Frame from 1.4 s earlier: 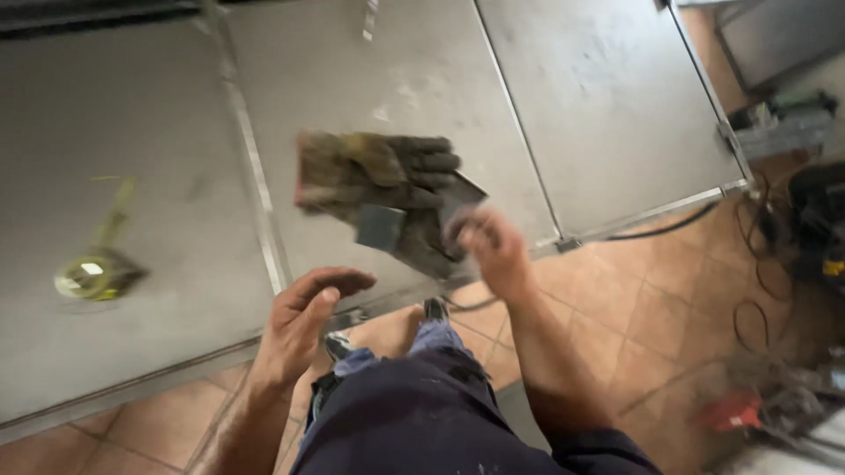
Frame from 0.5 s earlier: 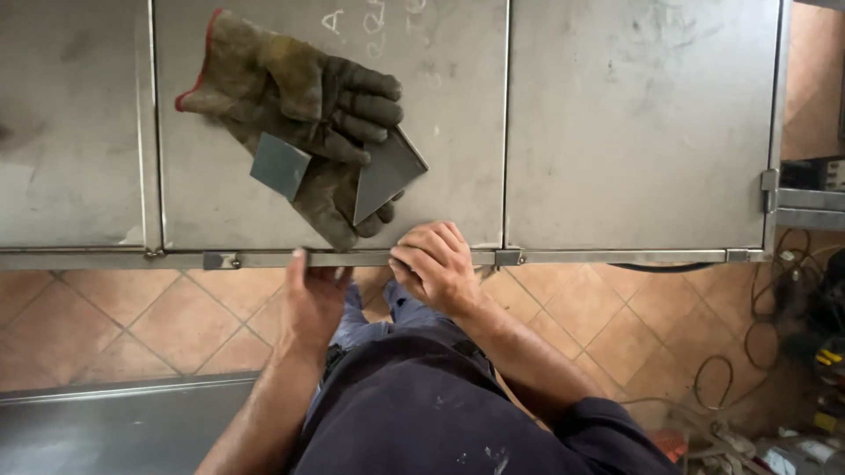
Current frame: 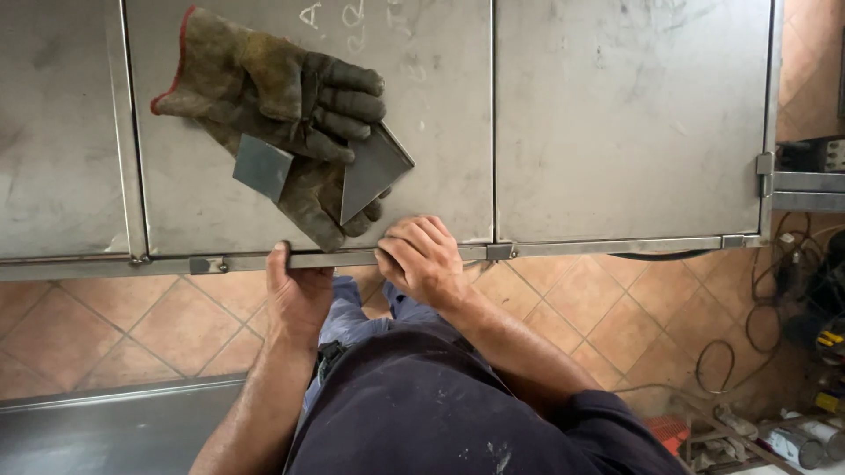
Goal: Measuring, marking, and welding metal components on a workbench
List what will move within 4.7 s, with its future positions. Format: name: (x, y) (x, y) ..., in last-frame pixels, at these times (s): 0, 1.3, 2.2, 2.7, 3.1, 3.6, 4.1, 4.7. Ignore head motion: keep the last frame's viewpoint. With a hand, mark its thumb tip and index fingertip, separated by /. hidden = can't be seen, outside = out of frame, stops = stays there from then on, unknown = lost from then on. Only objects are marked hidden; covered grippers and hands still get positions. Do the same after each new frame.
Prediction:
left hand: (281, 240)/(293, 233) (284, 240)/(290, 237) (299, 275)/(318, 268) outside outside (66, 163)/(86, 144) (213, 173)/(229, 147) (403, 156)/(410, 147)
right hand: (373, 248)/(381, 246) (373, 244)/(381, 246) (344, 249)/(347, 247) (191, 220)/(207, 218) (206, 217)/(212, 218) (237, 232)/(243, 233) (367, 225)/(372, 225) (585, 169)/(580, 171)

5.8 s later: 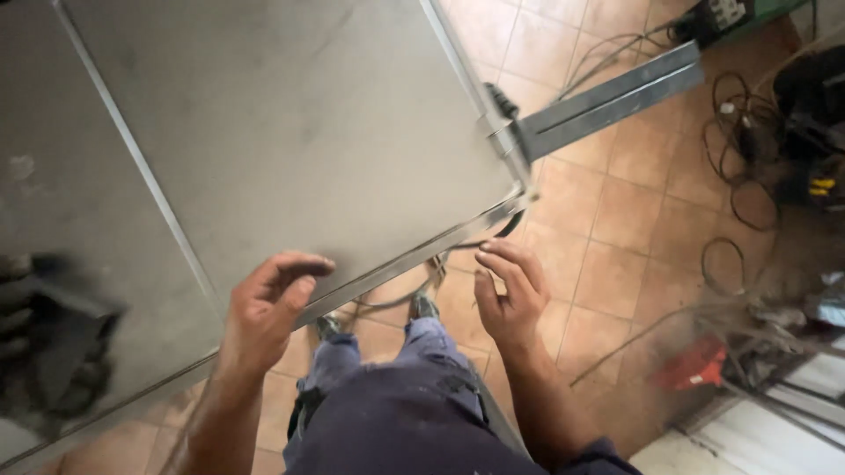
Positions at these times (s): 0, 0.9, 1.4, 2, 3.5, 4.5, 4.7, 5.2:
left hand: (310, 276)/(321, 260) (360, 303)/(365, 286) (385, 289)/(395, 269) (502, 214)/(502, 201) (496, 226)/(477, 198) outside outside outside
right hand: (479, 259)/(476, 250) (480, 254)/(474, 250) (565, 253)/(554, 249) (616, 135)/(606, 140) (645, 104)/(609, 60) (296, 345)/(274, 287) (214, 369)/(196, 305) outside

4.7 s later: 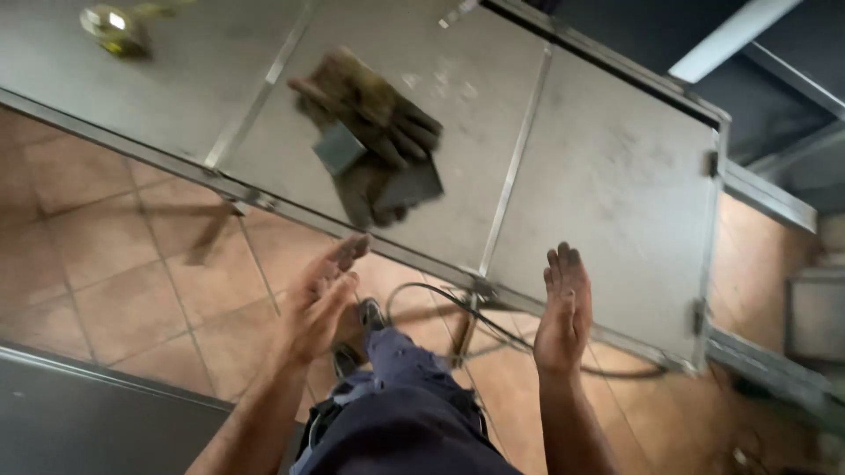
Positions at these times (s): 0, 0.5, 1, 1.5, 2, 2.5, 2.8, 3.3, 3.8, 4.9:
leather welding glove with red trim: (367, 106) (367, 106) (367, 106) (367, 106) (384, 115) (368, 102) (371, 113) (337, 122) (314, 100) (467, 290)
left hand: (358, 272)/(363, 237) (247, 154)/(244, 120) outside (159, 30)/(214, 33) (338, 68)/(330, 56) (340, 66)/(347, 76) (340, 111)/(351, 115) (313, 120)/(332, 126) (314, 73)/(337, 72) (493, 214)/(545, 241)
right hand: (574, 291)/(577, 251) (464, 165)/(464, 133) (356, 145)/(384, 119) (327, 172)/(369, 151) (333, 175)/(353, 161) (305, 126)/(351, 134) (323, 130)/(346, 141) (266, 147)/(275, 153) (177, 133)/(185, 154) (428, 413)/(435, 407)

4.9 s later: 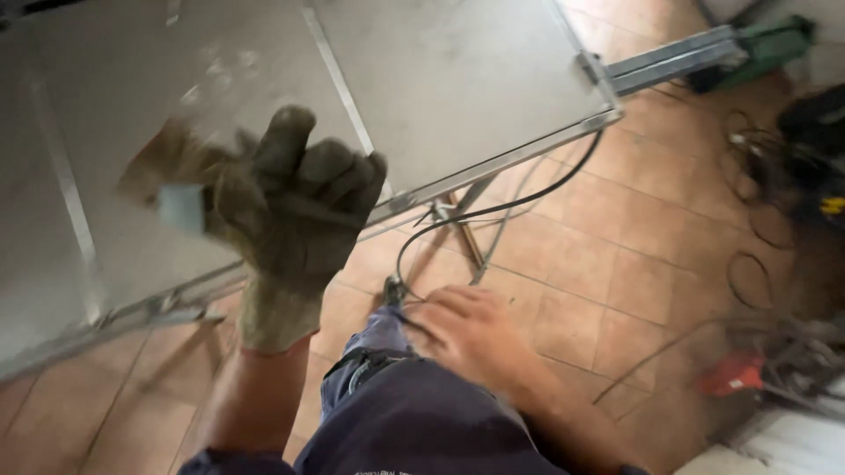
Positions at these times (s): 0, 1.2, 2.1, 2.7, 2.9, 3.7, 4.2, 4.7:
leather welding glove with red trim: (293, 224) (628, 38) (673, 44) (684, 19) (678, 42) (649, 162) (649, 59) (622, 23)
black MIG welding torch: hidden (592, 39) (592, 39) (568, 57) (581, 42) (762, 71) (706, 109) (673, 117)
left hand: (229, 151)/(303, 130) (565, 36)/(574, 13) (591, 70)/(584, 44) (619, 63)/(605, 45) (621, 75)/(609, 58) (675, 115)/(626, 97) (672, 71)/(629, 24) (656, 55)/outside
right hand: (401, 330)/(403, 322) (652, 103)/(650, 97) (646, 34)/(637, 37) (564, 60)/(557, 46) (578, 56)/(580, 28) (730, 90)/(720, 93) (706, 121)/(695, 130) (678, 126)/(676, 141)

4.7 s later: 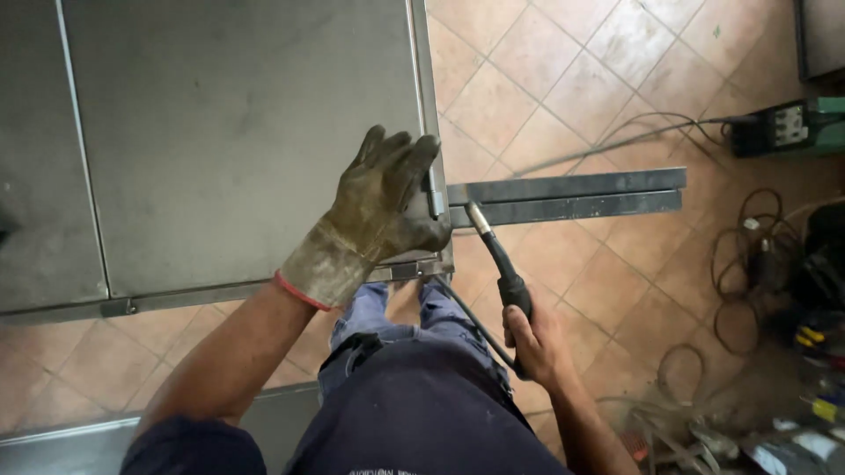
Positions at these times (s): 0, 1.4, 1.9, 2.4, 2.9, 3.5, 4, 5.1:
black MIG welding torch: (512, 290) (505, 280) (505, 276) (515, 274) (508, 271) (513, 266) (519, 259) (534, 271)
left hand: (453, 247)/(439, 138) (439, 218)/(445, 149) (440, 214)/(444, 150) (439, 214)/(443, 150) (440, 214)/(442, 149) (440, 215)/(441, 150) (440, 215)/(441, 150) (448, 221)/(439, 150)
right hand: (511, 305)/(504, 321) (503, 295)/(501, 306) (505, 291)/(504, 300) (514, 288)/(511, 304) (507, 285)/(507, 301) (513, 281)/(513, 302) (522, 271)/(523, 291) (537, 283)/(531, 300)

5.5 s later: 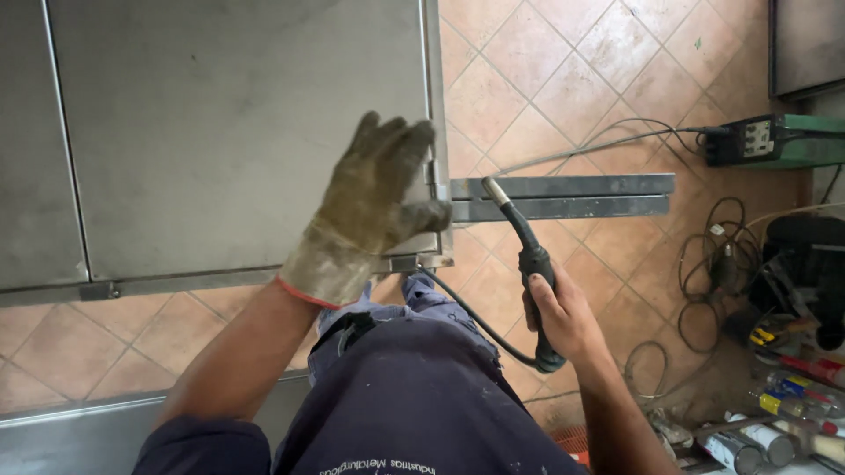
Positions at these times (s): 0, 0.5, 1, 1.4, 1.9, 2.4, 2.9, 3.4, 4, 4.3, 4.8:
leather welding glove with red trim: (366, 205) (355, 266) (279, 346) (286, 365) (299, 419) (326, 423) (365, 423) (610, 336) (703, 280) (691, 271) (588, 309)
black MIG welding torch: (535, 265) (542, 272) (493, 340) (460, 352) (468, 350) (458, 335) (518, 328) (625, 315) (633, 312) (635, 310) (642, 317)
left hand: (454, 222)/(440, 126) (433, 222)/(390, 158) (329, 314)/(327, 239) (325, 304)/(358, 250) (354, 392)/(379, 327) (385, 399)/(409, 342) (425, 402)/(447, 337) (695, 330)/(703, 284) (778, 315)/(781, 259) (766, 307)/(768, 249) (656, 295)/(654, 245)
right hand: (534, 278)/(524, 288) (543, 286)/(530, 283) (490, 359)/(480, 335) (447, 366)/(445, 368) (459, 368)/(456, 368) (449, 352)/(450, 345) (516, 341)/(504, 323) (631, 324)/(592, 316) (661, 289)/(627, 295) (658, 293)/(627, 306) (638, 328)/(608, 320)

